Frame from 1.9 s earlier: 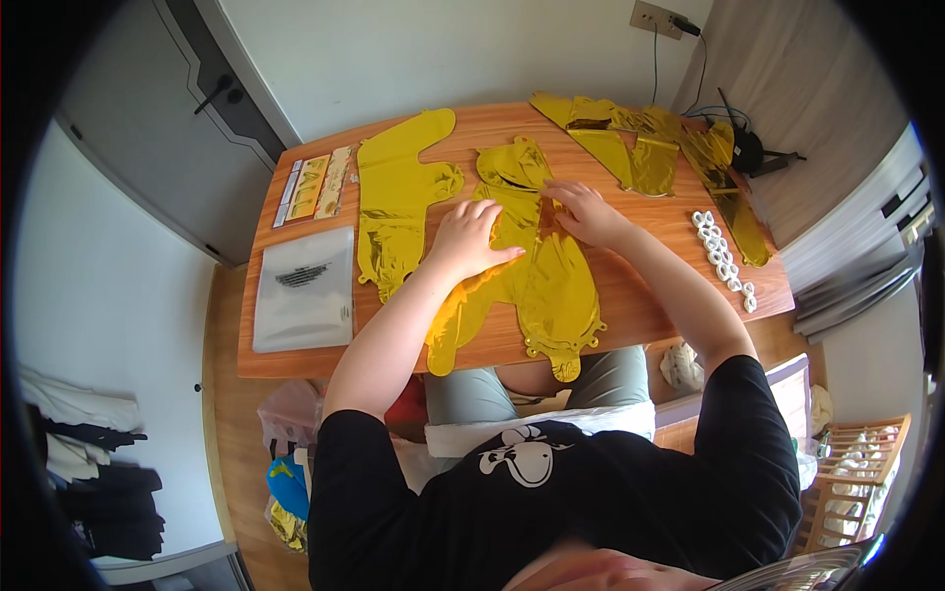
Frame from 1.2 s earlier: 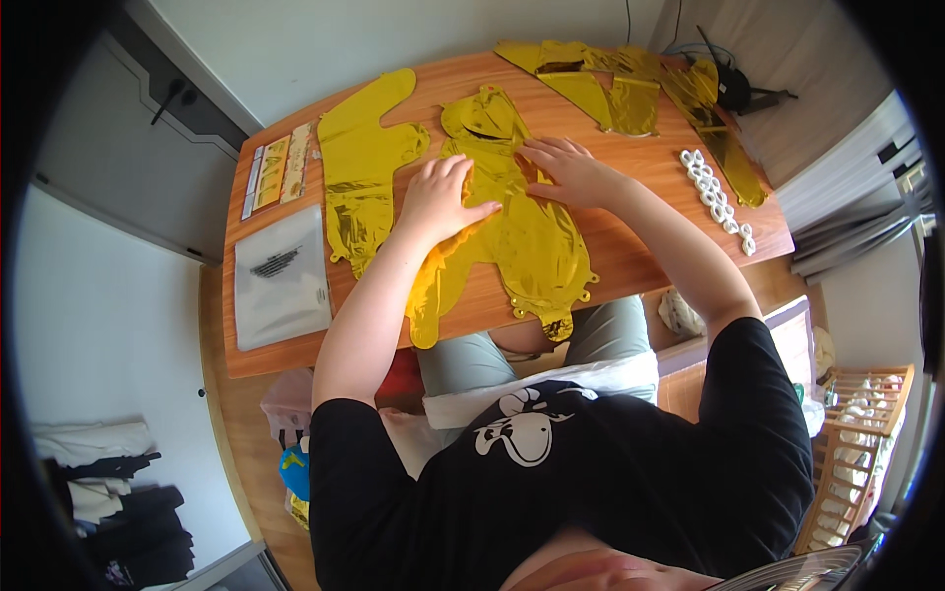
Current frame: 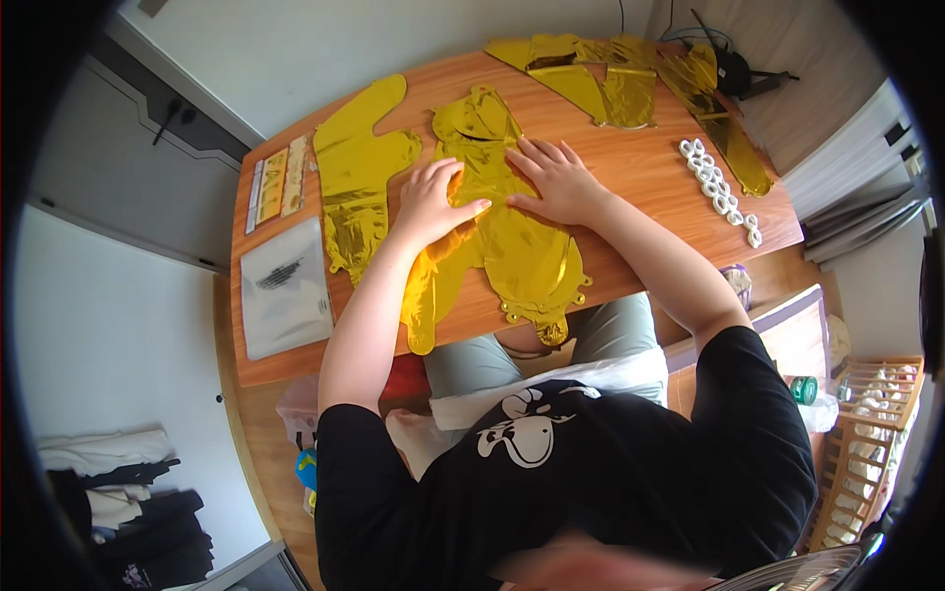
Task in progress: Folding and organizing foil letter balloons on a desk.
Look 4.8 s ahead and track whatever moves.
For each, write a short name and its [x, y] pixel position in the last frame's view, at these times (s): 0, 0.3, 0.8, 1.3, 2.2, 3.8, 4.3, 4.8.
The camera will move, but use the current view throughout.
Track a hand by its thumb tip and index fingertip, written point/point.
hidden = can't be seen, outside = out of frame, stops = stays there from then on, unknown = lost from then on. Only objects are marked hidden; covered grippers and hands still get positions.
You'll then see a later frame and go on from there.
left hand: [481, 203]/[456, 163] [445, 152]/[449, 134] [499, 118]/[494, 110] [500, 116]/[500, 112] [513, 123]/[504, 113] [550, 244]/[554, 231] [535, 272]/[552, 248] [496, 262]/[509, 243]

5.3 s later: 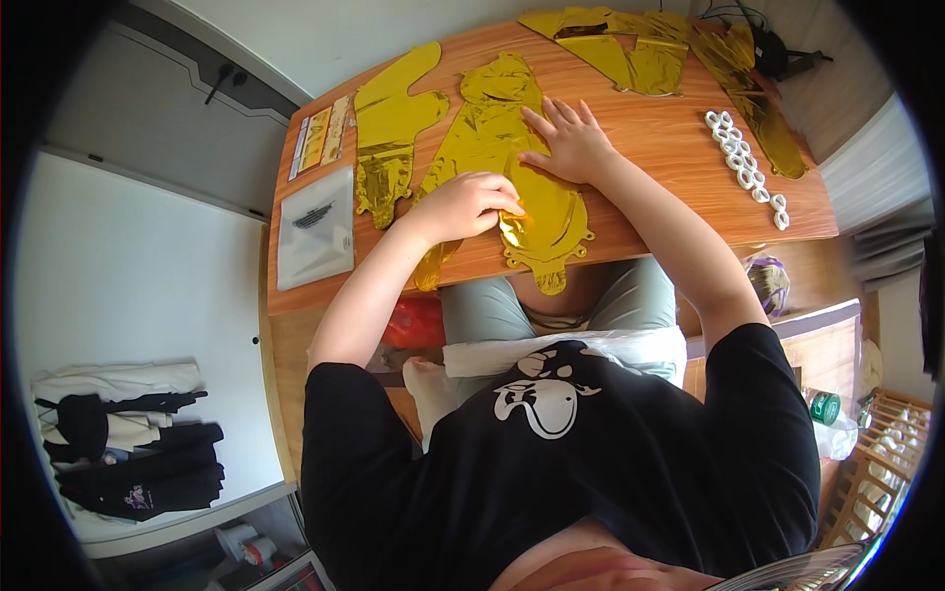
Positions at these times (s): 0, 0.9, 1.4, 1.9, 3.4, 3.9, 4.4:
gold foil letter balloon: [501, 167] [500, 170] [499, 171] [499, 172] [517, 168] [531, 169] [534, 169]
left hand: [494, 211]/[521, 206] [542, 221]/[523, 155] [542, 222]/[513, 140] [539, 254]/[525, 152] [469, 209]/[411, 158] [499, 149]/[502, 118] [510, 175]/[505, 126]

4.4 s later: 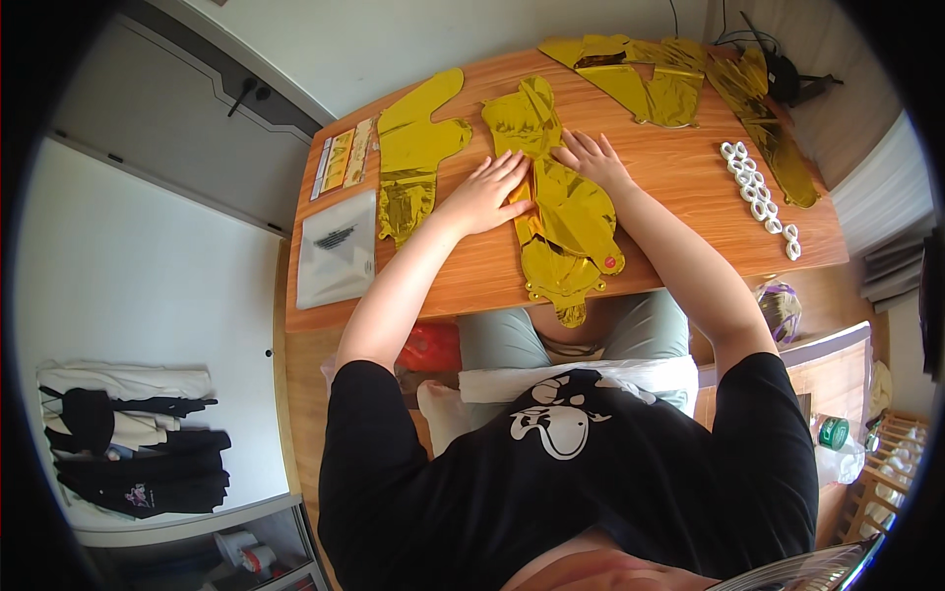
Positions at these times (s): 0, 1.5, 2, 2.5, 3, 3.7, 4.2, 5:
right hand: [572, 173]/[554, 144] [577, 168]/[568, 151] [558, 201]/[540, 192] [552, 248]/[524, 234] [550, 254]/[524, 239] [549, 257]/[522, 239] stops

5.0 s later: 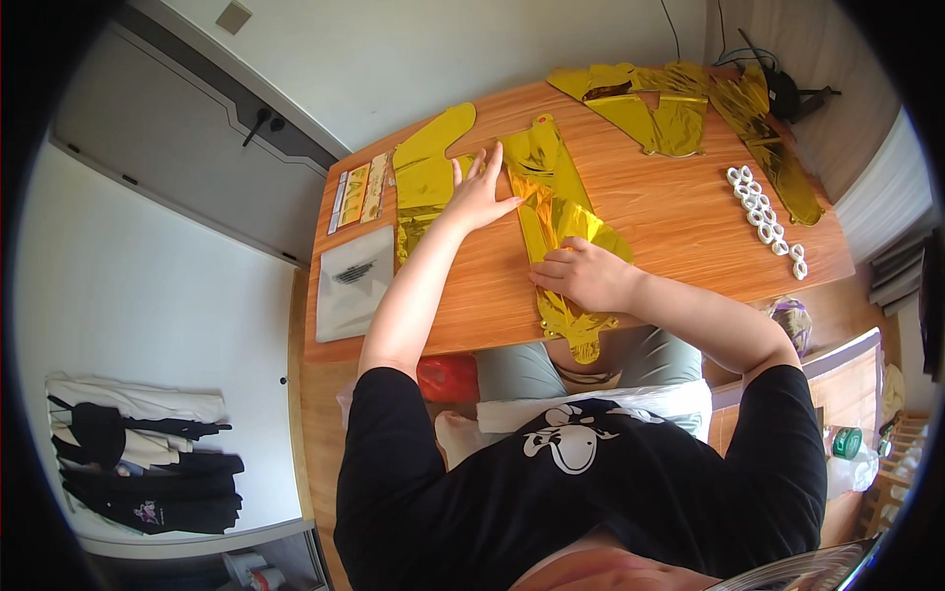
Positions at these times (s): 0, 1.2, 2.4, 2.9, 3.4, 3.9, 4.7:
left hand: [519, 201]/[499, 146] [561, 247]/[556, 200] [566, 263]/[571, 211] [568, 273]/[573, 211] [566, 274]/[572, 212] [547, 265]/[569, 212] [568, 277]/[575, 215]
right hand: [565, 296]/[536, 275] [596, 227]/[586, 213] [605, 239]/[592, 204] [649, 259]/[621, 255] [588, 271]/[573, 262] [588, 276]/[574, 257] [585, 198]/[574, 189]

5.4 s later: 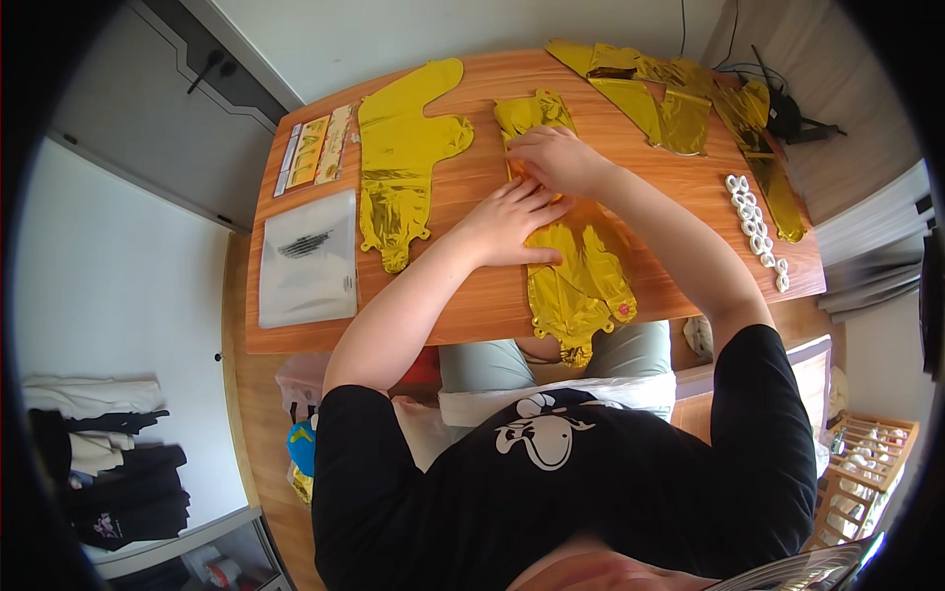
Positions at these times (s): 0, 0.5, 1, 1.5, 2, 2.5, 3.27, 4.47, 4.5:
right hand: [529, 167]/[513, 156] [516, 163]/[505, 154] [615, 223]/[607, 205] [621, 249]/[606, 215] [626, 258]/[598, 256] [589, 270]/[566, 236] [584, 265]/[569, 237] [593, 236]/[579, 191] [598, 227]/[583, 193]

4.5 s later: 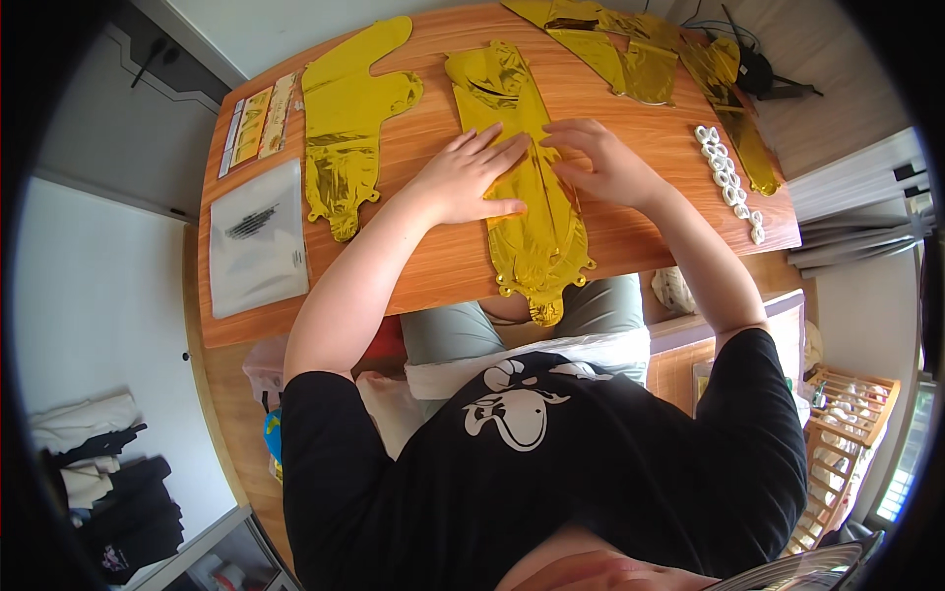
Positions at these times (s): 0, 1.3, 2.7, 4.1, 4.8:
gold foil letter balloon: [523, 177] [526, 218] [527, 240] [539, 259] hidden
left hand: [522, 212]/[522, 137] [519, 253]/[530, 181] [487, 286]/[514, 248] [509, 279]/[539, 250] unknown
right hand: [561, 177]/[543, 142] [602, 283]/[573, 245] [579, 293]/[555, 276] [591, 260]/[565, 252] unknown

